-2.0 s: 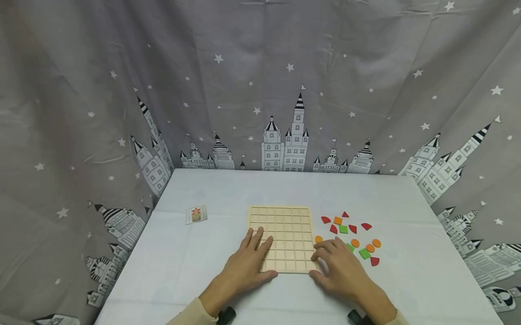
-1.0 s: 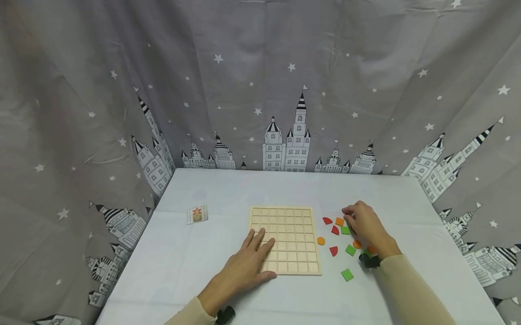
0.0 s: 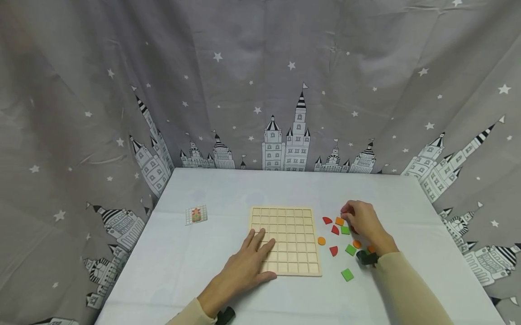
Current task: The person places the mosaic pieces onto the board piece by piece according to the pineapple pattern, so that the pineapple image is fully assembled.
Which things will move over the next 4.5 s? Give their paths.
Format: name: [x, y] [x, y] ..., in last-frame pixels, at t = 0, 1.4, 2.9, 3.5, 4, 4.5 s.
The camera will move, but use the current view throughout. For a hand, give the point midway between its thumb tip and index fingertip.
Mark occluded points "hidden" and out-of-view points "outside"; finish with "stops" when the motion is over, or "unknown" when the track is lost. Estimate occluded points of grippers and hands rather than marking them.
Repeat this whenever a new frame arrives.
red triangle mosaic piece: [344, 215] [282, 218] stops
right hand: [330, 214] [272, 215] [288, 220] [325, 219] stops

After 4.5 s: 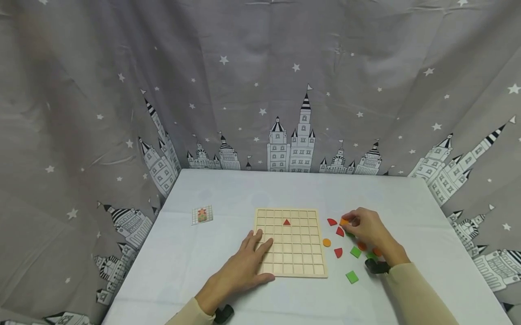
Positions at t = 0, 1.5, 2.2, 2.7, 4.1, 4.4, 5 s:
orange square mosaic piece: [344, 222] [300, 225] [288, 229] stops
right hand: [332, 223] [288, 226] [278, 231] [277, 230] [311, 217] [316, 218] [318, 219]

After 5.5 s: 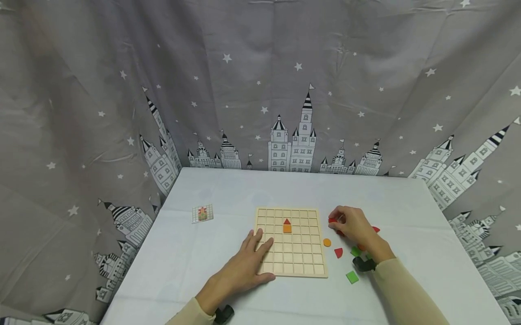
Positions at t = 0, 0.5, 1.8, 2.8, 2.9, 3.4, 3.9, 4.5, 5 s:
red quarter-circle mosaic piece: [332, 219] [333, 220] [301, 227] [296, 229] stops
right hand: [319, 222] [320, 222] [289, 230] [287, 230] [286, 229] [285, 229] [290, 227] [313, 224] [338, 225]

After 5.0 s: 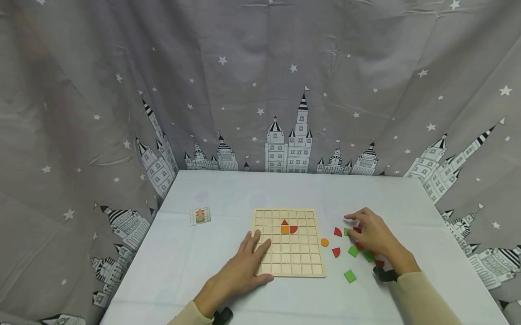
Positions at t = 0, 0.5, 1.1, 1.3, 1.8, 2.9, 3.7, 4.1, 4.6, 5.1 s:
red quarter-circle mosaic piece: [357, 230] [357, 229] [357, 228] [355, 226] [342, 222] [294, 226] [279, 228] stops
right hand: [335, 225] [345, 230] [344, 229] [343, 228] [330, 223] [284, 227] [267, 230] stops

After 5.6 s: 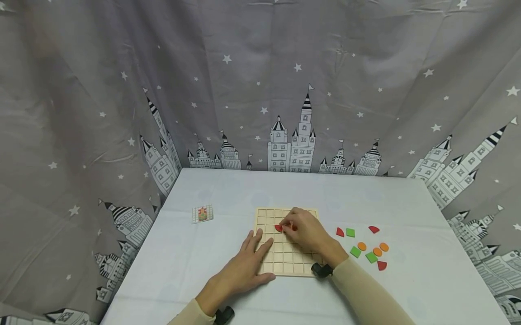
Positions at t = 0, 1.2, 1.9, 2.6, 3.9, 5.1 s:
orange round mosaic piece: [327, 242] [327, 242] [327, 242] [327, 242] [313, 237] [288, 238]
right hand: [272, 227] [323, 234] [340, 237] [319, 242] [301, 237] [278, 240]

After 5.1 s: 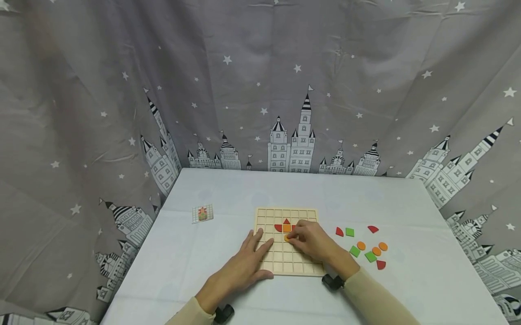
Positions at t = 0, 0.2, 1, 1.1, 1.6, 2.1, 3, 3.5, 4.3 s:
red quarter-circle mosaic piece: [337, 251] [337, 251] [337, 251] [337, 251] [337, 251] [337, 251] [333, 250] [323, 239] [296, 234]
right hand: [278, 240] [276, 239] [287, 239] [292, 239] [324, 241] [341, 244] [319, 250] [311, 238] [285, 232]

